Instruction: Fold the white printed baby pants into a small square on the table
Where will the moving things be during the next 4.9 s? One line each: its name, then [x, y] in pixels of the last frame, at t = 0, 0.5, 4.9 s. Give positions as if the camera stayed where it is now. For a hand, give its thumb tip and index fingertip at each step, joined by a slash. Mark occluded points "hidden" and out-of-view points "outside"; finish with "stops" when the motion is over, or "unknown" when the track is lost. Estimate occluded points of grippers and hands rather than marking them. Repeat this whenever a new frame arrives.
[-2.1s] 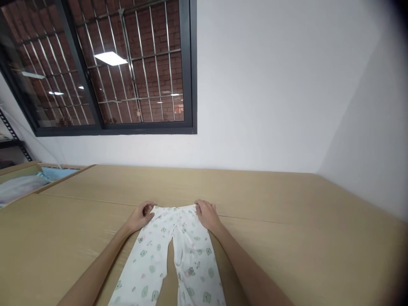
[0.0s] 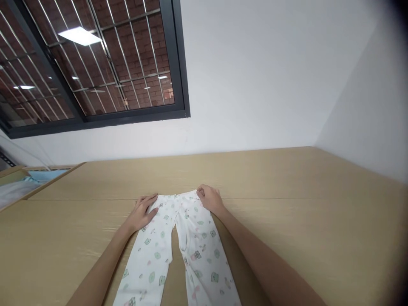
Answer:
white printed baby pants: [178, 241] [178, 245] [168, 286]
right hand: [199, 191]/[198, 193] [198, 191]/[197, 194] [156, 266]/[149, 252]

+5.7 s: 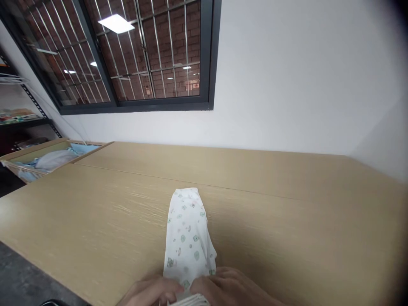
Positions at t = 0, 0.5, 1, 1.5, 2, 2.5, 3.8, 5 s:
white printed baby pants: [189, 251] [190, 225] [189, 220] [189, 219] [189, 222] [190, 217] [188, 198] [191, 199]
right hand: outside/[197, 304] [197, 200]/[193, 201] [181, 210]/[176, 194] [176, 236]/[165, 221] [185, 197]/[179, 185] [203, 257]/[198, 237] [183, 207]/[180, 192] [201, 211]/[193, 192]

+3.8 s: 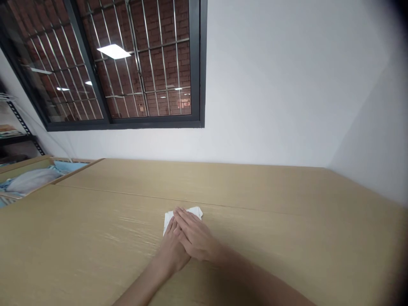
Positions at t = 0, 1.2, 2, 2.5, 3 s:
white printed baby pants: [183, 219] [186, 221] [194, 231] [193, 226] [191, 229]
left hand: [190, 239]/[193, 217] [181, 233]/[180, 216] [191, 238]/[184, 221] [200, 267]/[207, 258] [206, 284]/[210, 254]
right hand: [178, 231]/[174, 213] [196, 234]/[188, 212] [198, 205]/[201, 203] [183, 240]/[171, 226] [191, 232]/[180, 221]

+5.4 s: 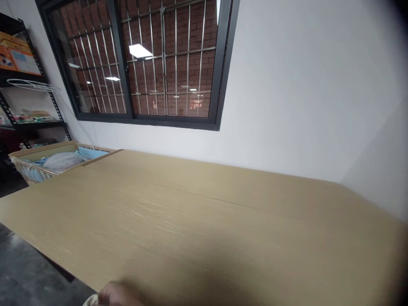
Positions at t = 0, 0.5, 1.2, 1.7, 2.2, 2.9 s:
white printed baby pants: hidden [150, 296] [215, 234] [212, 244] [206, 241] [200, 236]

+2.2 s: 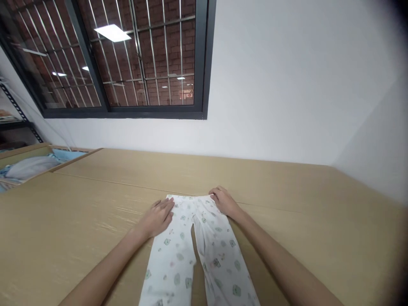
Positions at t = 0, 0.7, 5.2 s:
white printed baby pants: [194, 248] [188, 243] [172, 262]
right hand: [213, 194]/[209, 196] [208, 189]/[205, 190] outside

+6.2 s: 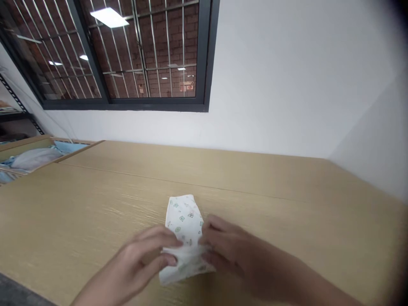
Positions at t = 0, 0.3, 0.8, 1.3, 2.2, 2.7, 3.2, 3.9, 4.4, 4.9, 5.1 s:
white printed baby pants: [186, 241] [186, 230] [187, 223] [184, 222] [186, 229] [186, 224] [184, 214] [183, 206] stops
left hand: [172, 257]/[180, 248] [176, 200]/[178, 201] [190, 235]/[191, 213] [198, 290]/[191, 264] [197, 277]/[192, 250] [168, 248]/[175, 246] [168, 220]/[167, 229] [170, 196]/[172, 197] [192, 220]/[191, 197] [186, 217]/[175, 196] [180, 213]/[171, 196]
right hand: [206, 251]/[202, 259] [193, 197]/[192, 197] [183, 202]/[179, 192] [167, 273]/[152, 253] [173, 214]/[165, 199] [201, 267]/[192, 233] [199, 224]/[199, 226] [194, 194]/[193, 194] [179, 209]/[175, 193] [186, 208]/[186, 192] [189, 205]/[191, 190]

